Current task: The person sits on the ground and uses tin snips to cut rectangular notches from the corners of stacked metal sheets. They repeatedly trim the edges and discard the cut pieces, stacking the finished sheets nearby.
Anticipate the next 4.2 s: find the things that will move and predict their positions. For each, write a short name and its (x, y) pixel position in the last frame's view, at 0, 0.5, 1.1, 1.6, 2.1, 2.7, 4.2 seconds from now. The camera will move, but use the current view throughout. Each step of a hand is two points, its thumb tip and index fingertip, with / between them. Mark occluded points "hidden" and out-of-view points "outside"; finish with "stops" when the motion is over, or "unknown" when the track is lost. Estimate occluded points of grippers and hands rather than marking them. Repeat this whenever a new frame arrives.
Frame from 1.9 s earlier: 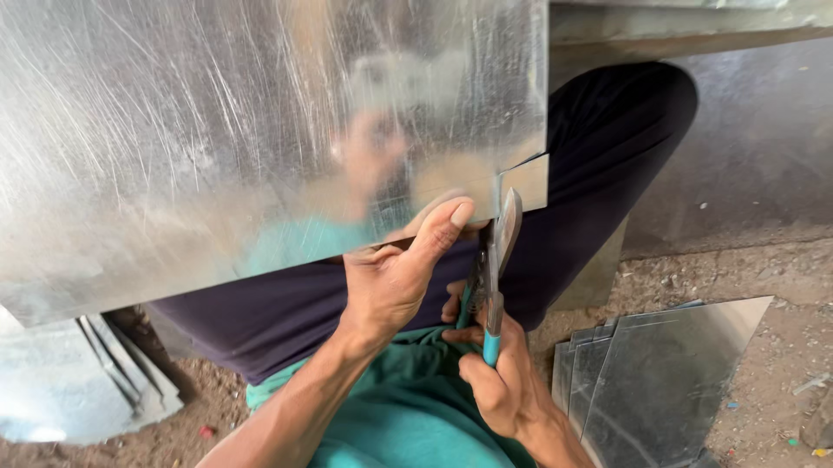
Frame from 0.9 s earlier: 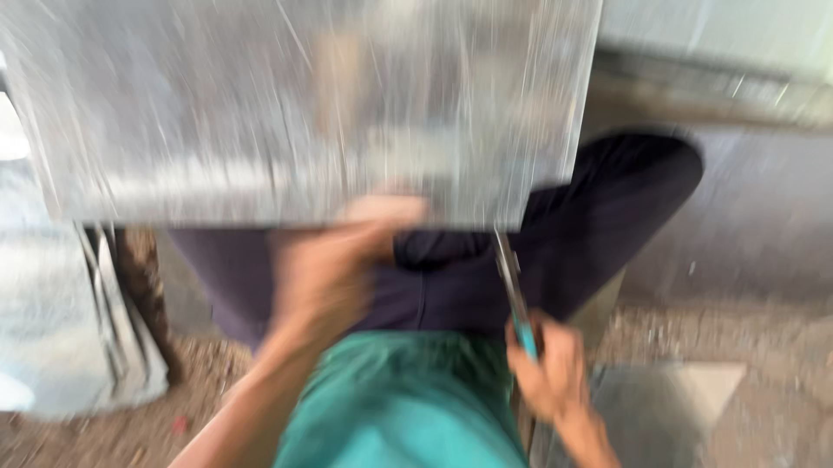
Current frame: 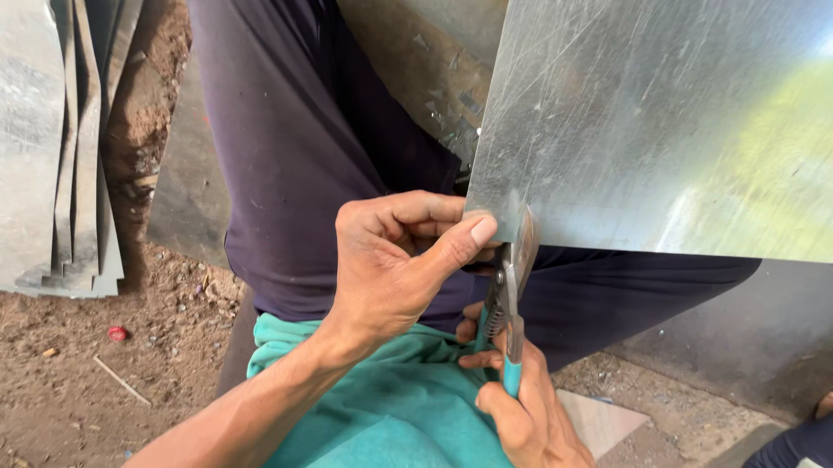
tin snips with teal handles: (508, 296) (511, 297) (570, 316) (570, 308) (594, 356) (515, 313) (588, 333)
galvanized metal sheet with slot: (664, 124) (687, 140) (523, 96) (543, 106) (496, 67) (679, 112) (511, 65)
left hand: (475, 227)/(482, 217) (539, 147)/(502, 189) (601, 252)/(597, 234) (617, 260)/(609, 198) (644, 293)/(629, 273) (500, 208)/(497, 194) (597, 222)/(574, 229)
right hand: (493, 398)/(485, 316) (493, 374)/(484, 361) (519, 391)/(512, 325) (525, 367)/(518, 341) (560, 383)/(558, 365) (509, 392)/(493, 358) (555, 402)/(553, 331)

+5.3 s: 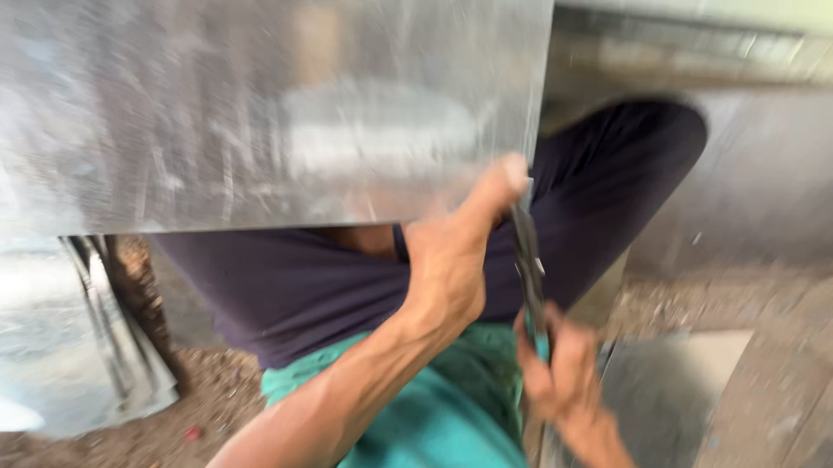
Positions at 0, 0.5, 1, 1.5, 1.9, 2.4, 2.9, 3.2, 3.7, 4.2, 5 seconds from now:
tin snips with teal handles: (530, 276) (481, 283) (400, 261) (415, 257) (502, 298) (528, 271) (533, 287) (543, 283) (520, 298) (510, 269) (529, 283)
galvanized metal sheet with slot: (273, 110) (478, 71) (486, 56) (480, 63) (335, 102) (336, 117) (314, 109) (311, 77) (650, 150) (732, 231) (735, 205)
left hand: (507, 187)/(498, 189) (277, 214)/(284, 218) (300, 213)/(311, 200) (280, 191)/(288, 191) (328, 156)/(337, 146) (498, 205)/(484, 170) (510, 173)/(485, 151) (527, 242)/(505, 208) (653, 304)/(629, 279) (707, 285)/(700, 272) (304, 134)/(235, 55)
right hand: (530, 338)/(527, 319) (485, 355)/(473, 343) (396, 365)/(379, 300) (414, 334)/(406, 325) (497, 367)/(479, 307) (492, 357)/(481, 294) (545, 329)/(555, 309) (536, 343)/(534, 330) (501, 366)/(495, 364) (473, 350)/(470, 332) (504, 341)/(493, 329)

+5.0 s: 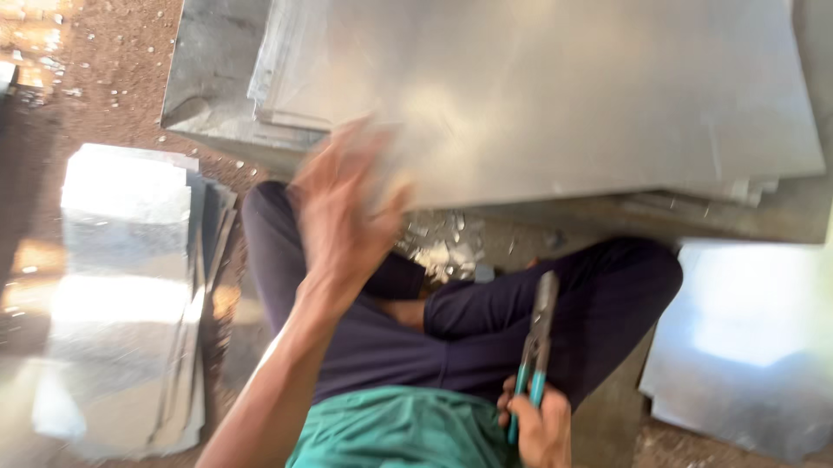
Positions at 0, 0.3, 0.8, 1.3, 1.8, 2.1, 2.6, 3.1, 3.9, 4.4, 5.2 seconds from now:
tin snips with teal handles: (538, 344) (495, 317) (405, 272) (420, 279) (516, 303) (494, 294) (497, 286) (540, 286) (438, 281) (450, 285) (513, 293)
galvanized metal sheet with slot: (560, 91) (514, 105) (464, 122) (459, 131) (360, 151) (364, 171) (369, 170) (363, 152) (496, 142) (501, 146) (385, 172)
left hand: (379, 196)/(349, 147) (364, 219)/(370, 213) (336, 216)/(345, 209) (328, 195)/(332, 201) (443, 209)/(452, 227) (475, 227)/(474, 219) (476, 224)/(476, 216) (409, 232)/(432, 223) (373, 222)/(382, 219) (375, 175)/(375, 200) (505, 235)/(507, 229)
right hand: (514, 397)/(504, 386) (483, 381)/(469, 371) (397, 342)/(390, 301) (412, 335)/(406, 327) (490, 361)/(487, 315) (465, 359)/(459, 311) (476, 336)/(472, 326) (539, 352)/(536, 347) (429, 351)/(420, 312) (446, 342)/(442, 337) (477, 352)/(473, 308)

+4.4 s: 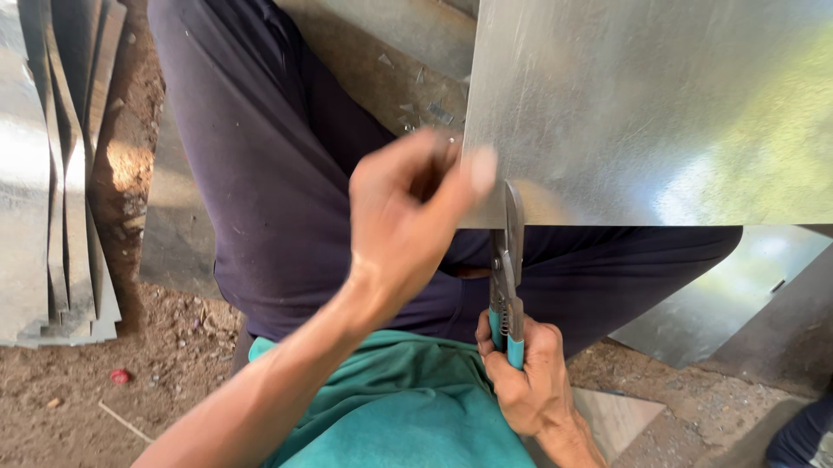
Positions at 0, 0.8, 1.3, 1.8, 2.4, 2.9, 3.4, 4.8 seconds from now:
tin snips with teal handles: (506, 276) (577, 298) (576, 295) (565, 313) (494, 304) (465, 264) (496, 280) (585, 317)
galvanized metal sheet with slot: (651, 110) (534, 107) (592, 109) (411, 66) (611, 106) (564, 83) (649, 107) (485, 95)
left hand: (502, 138)/(476, 171) (617, 244)/(612, 231) (642, 234)/(627, 226) (305, 89)/(315, 88) (418, 197)/(425, 184) (410, 195)/(418, 182) (467, 71)/(446, 143) (629, 241)/(607, 215)
right hand: (494, 350)/(485, 338) (533, 370)/(525, 306) (543, 347)/(545, 334) (547, 365)/(544, 359) (482, 393)/(458, 316) (454, 354)/(436, 312) (498, 362)/(493, 355) (561, 356)/(554, 349)

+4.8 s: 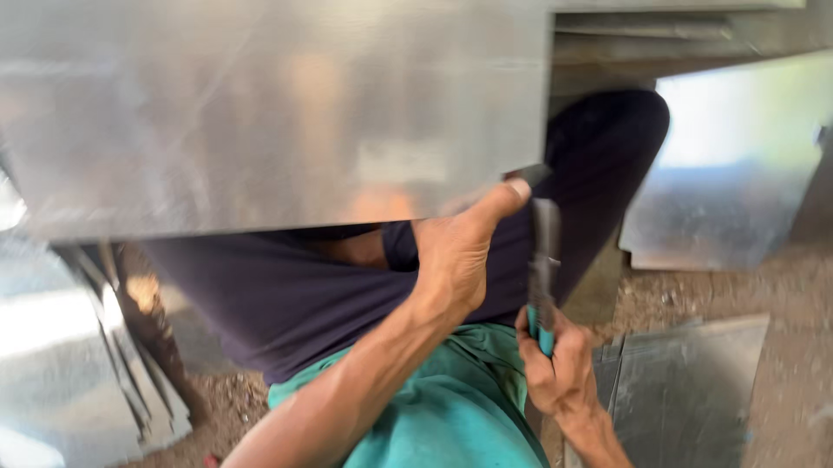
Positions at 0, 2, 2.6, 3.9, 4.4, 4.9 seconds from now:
tin snips with teal handles: (541, 276) (539, 201) (547, 204) hidden hidden hidden
stack of curved notched metal sheets: (78, 358) (4, 379) outside outside outside outside
left hand: (516, 189)/(493, 169) (62, 346)/outside (37, 309)/outside outside (69, 412)/(28, 423) (42, 458)/(14, 464)
right hand: (526, 324)/(520, 318) (524, 262)/(518, 255) (530, 262)/(526, 253) unknown

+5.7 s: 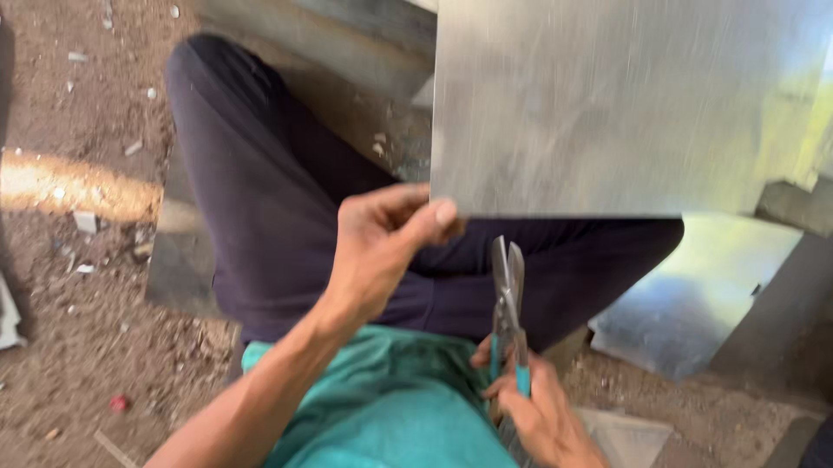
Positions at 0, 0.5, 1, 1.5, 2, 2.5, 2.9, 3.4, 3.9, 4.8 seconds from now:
tin snips with teal handles: (509, 319) (472, 260) (477, 264) (552, 304) (560, 290) (568, 306) (533, 297) (477, 312) (597, 392) (597, 392)
galvanized metal sheet with slot: (625, 107) (572, 107) (574, 112) (408, 83) (423, 115) (433, 97) (336, 70) (559, 66) (556, 131) (703, 295)
left hand: (446, 205)/(453, 202) (440, 199)/(447, 191) (455, 139)/(448, 166) (536, 206)/(533, 213) (549, 234)/(547, 218) (583, 211)/(552, 189) (456, 210)/(443, 184) (322, 156)/(323, 157) (503, 336)/(491, 285) (524, 175)/(534, 147)
right hand: (509, 384)/(487, 350) (467, 360)/(452, 298) (474, 343)/(465, 336) (506, 378)/(498, 321) (505, 369)/(495, 313) (533, 349)/(535, 339) (514, 364)/(516, 349) (466, 369)/(462, 363) (712, 334)/(640, 272) (655, 286)/(637, 278)

